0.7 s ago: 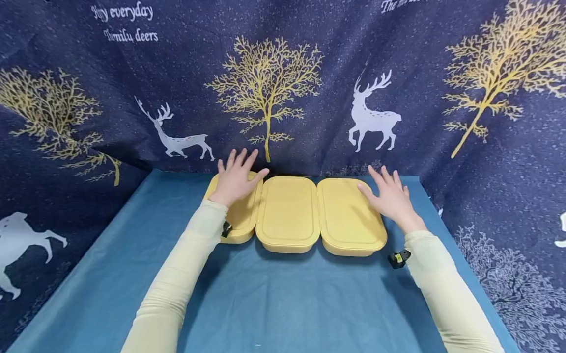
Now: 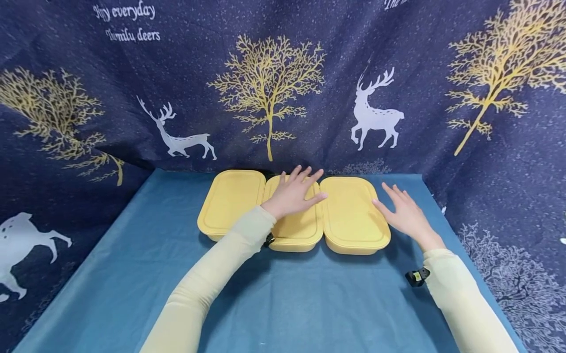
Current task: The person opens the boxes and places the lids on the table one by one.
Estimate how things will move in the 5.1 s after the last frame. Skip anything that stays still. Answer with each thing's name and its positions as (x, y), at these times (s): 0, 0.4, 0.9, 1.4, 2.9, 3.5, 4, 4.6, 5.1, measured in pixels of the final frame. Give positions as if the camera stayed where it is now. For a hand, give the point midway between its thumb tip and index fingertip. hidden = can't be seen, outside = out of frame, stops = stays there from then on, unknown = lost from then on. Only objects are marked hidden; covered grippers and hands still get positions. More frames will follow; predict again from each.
yellow plastic box: (355, 232) (355, 232) (355, 232) (354, 232) (361, 231) (365, 232) stops
yellow plastic lid: (353, 212) (353, 212) (353, 212) (353, 211) (361, 210) (364, 211) stops
left hand: (324, 182) (345, 205) (345, 222) (344, 224) (341, 214) (346, 220) (352, 227) (343, 216) (345, 221)
right hand: (380, 192) (383, 200) (382, 209) (379, 211) (396, 217) (402, 213) (404, 209) (411, 217) (413, 211)

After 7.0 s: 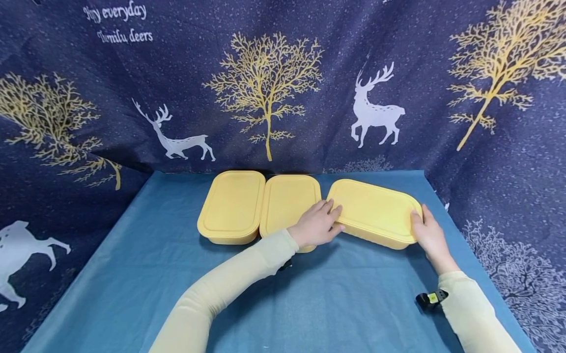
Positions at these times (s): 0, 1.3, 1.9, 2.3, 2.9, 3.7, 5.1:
yellow plastic box: (372, 227) (381, 222) (385, 218) (385, 215) stops
yellow plastic lid: (374, 209) (383, 204) (387, 200) (387, 197) stops
left hand: (343, 218) (349, 212) (353, 209) (355, 206) (355, 205) (355, 204) (352, 207)
right hand: (422, 207) (429, 200) (432, 195) (431, 191) (430, 189) (429, 188) (436, 187)

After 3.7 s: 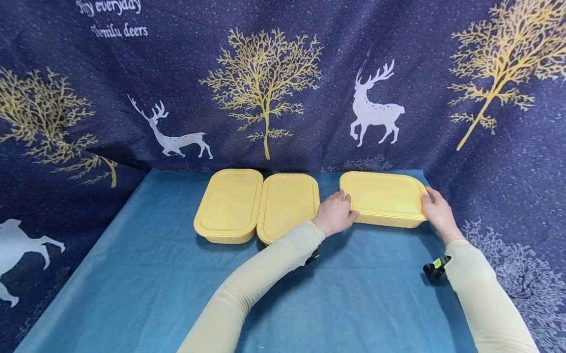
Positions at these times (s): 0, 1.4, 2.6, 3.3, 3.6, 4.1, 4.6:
right hand: (429, 188) (435, 187) (435, 182) (393, 205) (390, 211) stops

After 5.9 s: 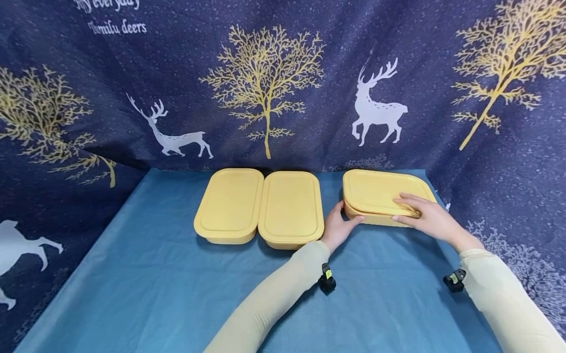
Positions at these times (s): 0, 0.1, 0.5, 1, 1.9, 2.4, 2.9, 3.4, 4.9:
yellow plastic box: (385, 213) (385, 213) (385, 213) (385, 213) (385, 212) (384, 212) (384, 211) (384, 210) (382, 202)
yellow plastic lid: (388, 193) (388, 194) (388, 193) (389, 192) (388, 188) (387, 184) (387, 183) (387, 183) (389, 173)
right hand: (396, 209) (396, 209) (392, 207) (391, 206) (390, 202) (390, 198) (389, 197) (381, 198) (392, 185)

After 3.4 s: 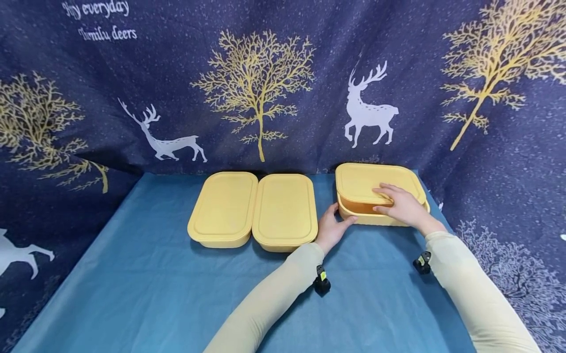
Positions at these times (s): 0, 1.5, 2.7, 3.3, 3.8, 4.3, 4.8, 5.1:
yellow plastic lid: (379, 184) (381, 174) (384, 166) (395, 159) (383, 168) (381, 165) (388, 164) (397, 166)
right hand: (374, 199) (384, 186) (401, 177) (415, 168) (401, 169) (400, 167) (409, 167) (421, 167)

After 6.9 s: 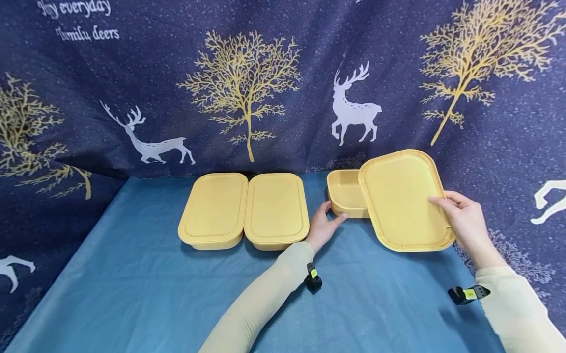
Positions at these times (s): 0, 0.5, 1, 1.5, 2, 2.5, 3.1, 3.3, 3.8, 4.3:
yellow plastic box: (350, 194) (347, 192) (361, 186) (364, 187) (367, 188) stops
yellow plastic lid: (406, 201) (401, 217) (401, 233) (401, 244) (400, 248) (400, 250) (403, 261) (403, 264) (402, 262) (402, 256)
right hand: (431, 197) (424, 210) (422, 222) (420, 232) (418, 237) (418, 238) (420, 247) (423, 248) (420, 249) (419, 245)

